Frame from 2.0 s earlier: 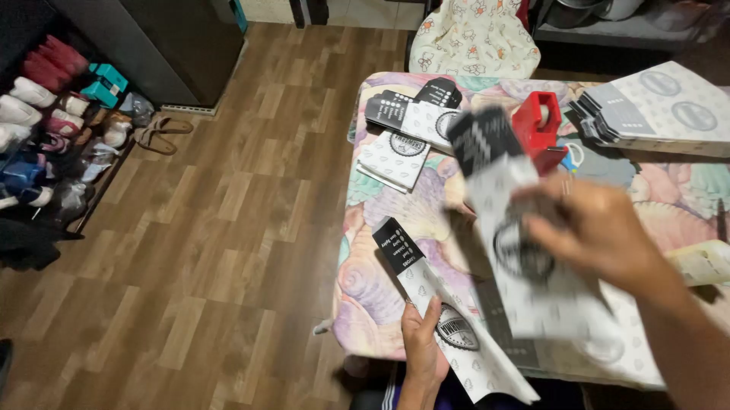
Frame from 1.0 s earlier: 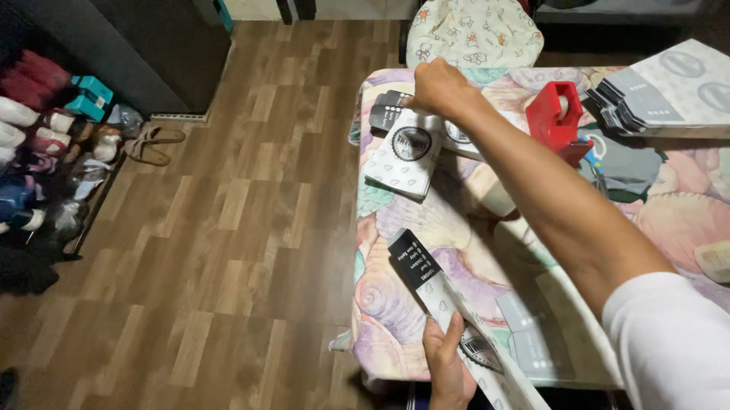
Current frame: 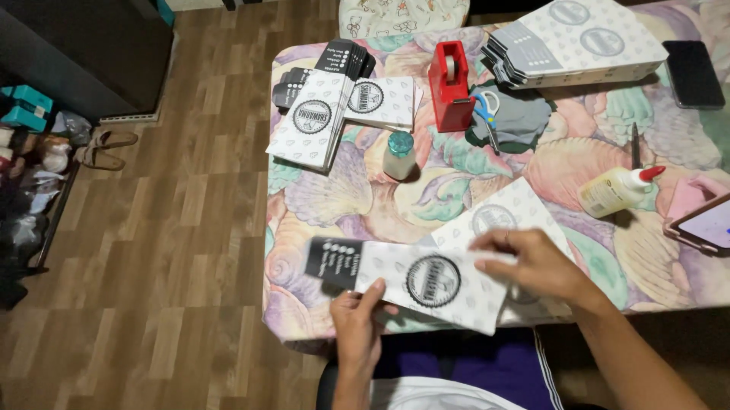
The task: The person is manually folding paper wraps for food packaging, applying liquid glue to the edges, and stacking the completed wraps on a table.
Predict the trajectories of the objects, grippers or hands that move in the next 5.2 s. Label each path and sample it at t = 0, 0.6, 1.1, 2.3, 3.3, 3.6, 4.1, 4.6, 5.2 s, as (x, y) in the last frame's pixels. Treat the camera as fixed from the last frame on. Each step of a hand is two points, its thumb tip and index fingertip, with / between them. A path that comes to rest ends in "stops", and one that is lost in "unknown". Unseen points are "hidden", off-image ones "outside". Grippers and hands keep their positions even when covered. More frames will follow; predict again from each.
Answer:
folded shawarma wrap bundle: (416, 279) (349, 241) stops
printed shawarma paper sheet: (502, 233) (489, 262) (490, 259) (496, 260) (504, 259) (502, 259) (502, 257) (499, 258) (497, 261)
left hand: (382, 281)/(384, 285) (372, 288)/(374, 274) (467, 321)/(466, 313) (490, 319)/(481, 303) (494, 314)/(479, 312) (489, 318)/(479, 311) (483, 309)/(474, 307) (463, 316)/(467, 311) (434, 325)/(430, 321)
right hand: (478, 266)/(471, 252) (531, 279)/(532, 253) (533, 323)/(529, 295) (571, 290)/(576, 274) (514, 315)/(514, 306) (517, 309)/(519, 309) (499, 317)/(501, 307) (483, 319)/(480, 312) (491, 324)/(478, 318)

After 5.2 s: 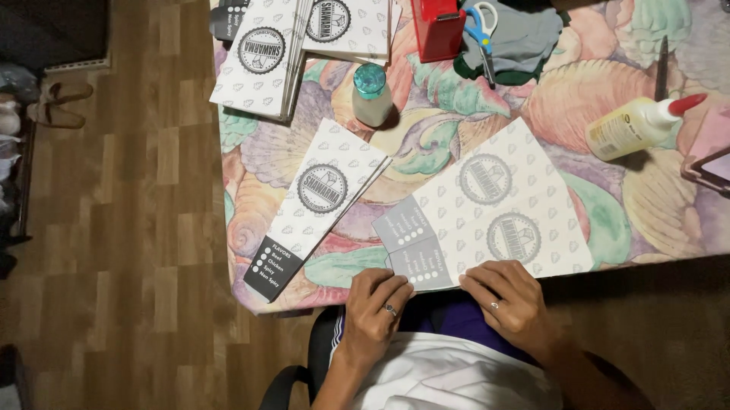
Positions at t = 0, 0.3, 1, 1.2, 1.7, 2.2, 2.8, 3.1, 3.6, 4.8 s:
left hand: (413, 289)/(409, 285) (412, 292)/(410, 288) (411, 284)/(408, 286) (413, 281)/(406, 286) (412, 280)/(404, 286) (413, 280)/(403, 284) (406, 279)/(401, 284) (431, 298)/(439, 279) (435, 309)/(459, 277) (432, 295)/(484, 273)
right hand: (476, 283)/(462, 278) (471, 291)/(460, 283) (459, 276)/(461, 276) (458, 272)/(467, 277) (459, 273)/(472, 278) (457, 273)/(466, 276) (456, 274)/(468, 278) (457, 273)/(470, 276) (491, 271)/(497, 270) (512, 268)/(517, 267)

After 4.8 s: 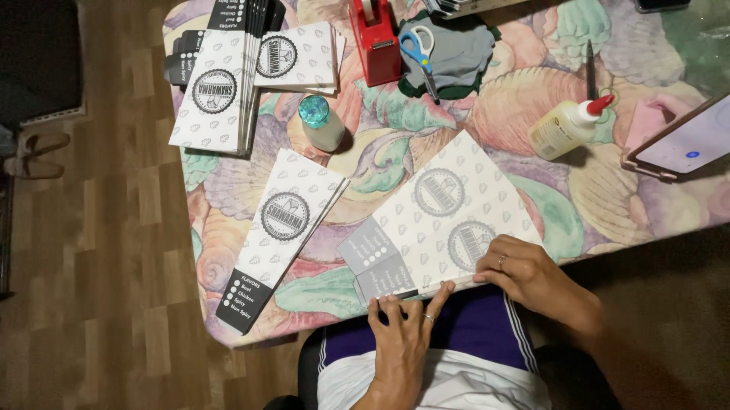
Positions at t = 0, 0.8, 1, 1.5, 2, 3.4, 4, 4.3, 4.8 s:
glue bottle with red cap: (565, 128) (565, 128) (565, 128) (565, 128) (565, 128) (565, 128) (565, 128) (567, 133) (561, 266)
left hand: (405, 310)/(449, 283) (419, 300)/(478, 274) (410, 303)/(477, 278) (405, 303)/(479, 278) (408, 300)/(479, 278) (407, 305)/(468, 276) (404, 307)/(465, 279) (410, 307)/(467, 278) (416, 309)/(465, 278)
right hand: (474, 276)/(479, 274) (491, 265)/(498, 262) (507, 268)/(514, 264) (514, 266)/(518, 264) (513, 265)/(518, 264) (528, 257)/(533, 259) (573, 206)/(590, 193) (545, 145)/(566, 135) (533, 266)/(563, 267)

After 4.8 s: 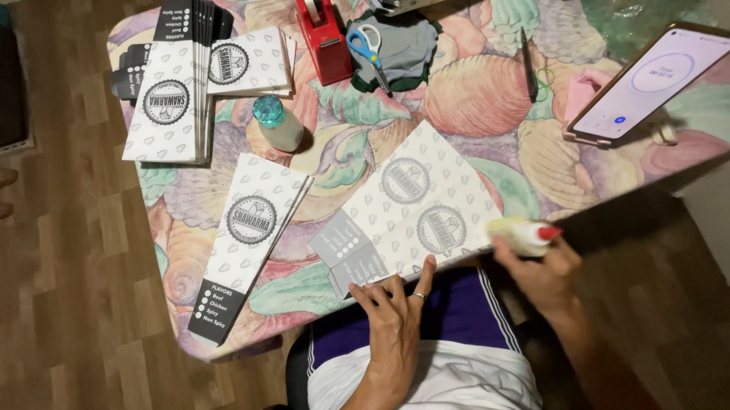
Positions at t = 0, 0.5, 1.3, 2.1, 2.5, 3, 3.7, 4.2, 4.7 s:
printed shawarma paper sheet: (409, 214) (412, 215) (409, 213) (402, 217) (409, 215) (409, 215) (412, 211) (416, 212) (424, 221)
glue bottle with red cap: (521, 236) (529, 234) (394, 280) (379, 296) (364, 295) (263, 284) stops
left hand: (391, 294)/(434, 257) (393, 294)/(434, 256) (389, 301)/(376, 281) (391, 290)/(362, 266) (378, 290)/(355, 276) (292, 268)/(252, 266) (396, 212)/(356, 202) (375, 196)/(361, 198) (385, 214)/(382, 208)
right hand: (497, 239)/(524, 237) (503, 235)/(530, 229) (373, 278)/(391, 268) (413, 298)/(409, 277) (421, 277)/(416, 273) (418, 282)/(414, 271) (422, 276)/(416, 270) (421, 274)/(416, 271) (418, 283)/(412, 263)

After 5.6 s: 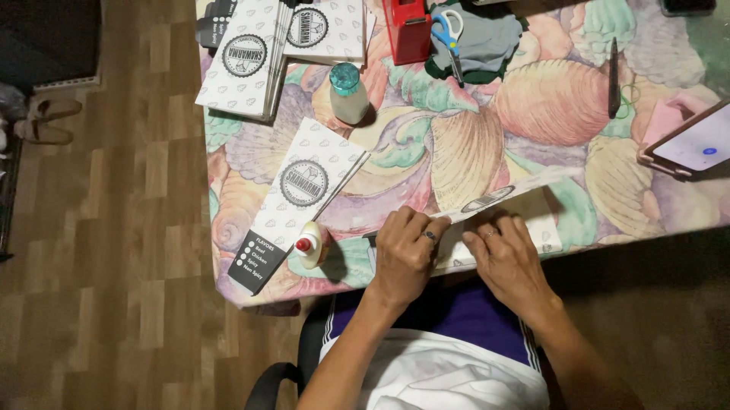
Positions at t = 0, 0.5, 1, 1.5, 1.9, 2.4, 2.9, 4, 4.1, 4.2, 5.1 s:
printed shawarma paper sheet: (473, 219) (462, 204) (462, 208) (465, 208) (470, 203) (482, 213) (481, 214) (492, 233) stops
left hand: (444, 218)/(445, 224) (469, 258)/(476, 245) (411, 241)/(406, 232) (421, 200)/(402, 179) (432, 201)/(413, 172) (441, 208)/(449, 194) (473, 225)/(472, 221) (485, 277)/(490, 265) (485, 273)/(488, 264) (482, 272)/(483, 264) (440, 262)/(440, 256)
right hand: (463, 236)/(482, 240) (466, 233)/(467, 214) (511, 209)/(508, 194) (493, 218)/(489, 198) (417, 261)/(424, 238) (402, 270)/(413, 259) (474, 242)/(506, 250) (522, 267)/(508, 257) (523, 269)/(508, 259) (522, 273)/(507, 263) (519, 267)/(504, 258)

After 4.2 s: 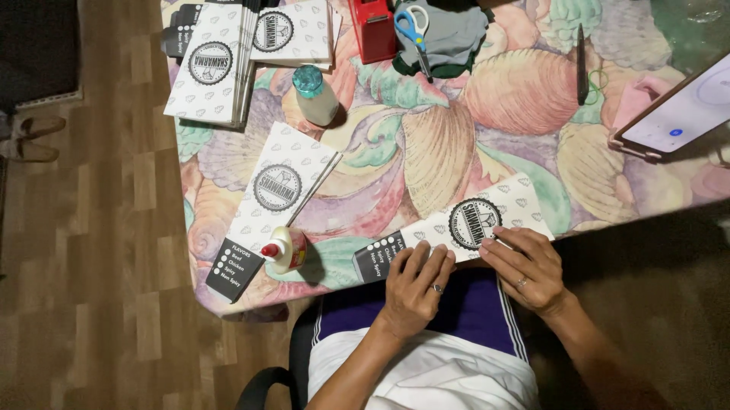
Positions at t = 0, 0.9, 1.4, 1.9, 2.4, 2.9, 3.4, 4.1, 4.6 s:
left hand: (451, 264)/(453, 255) (410, 256)/(411, 250) (404, 259)/(406, 251) (402, 260)/(407, 251) (405, 259)/(408, 252) (392, 271)/(398, 255) (390, 267)/(397, 254) stops
right hand: (494, 262)/(479, 253) (490, 256)/(476, 248) (486, 251)/(481, 250) (515, 253)/(505, 246) (520, 249)/(512, 243) (528, 258)/(511, 242) (542, 250)/(517, 237) (544, 248)/(519, 240) (533, 251)/(520, 237)

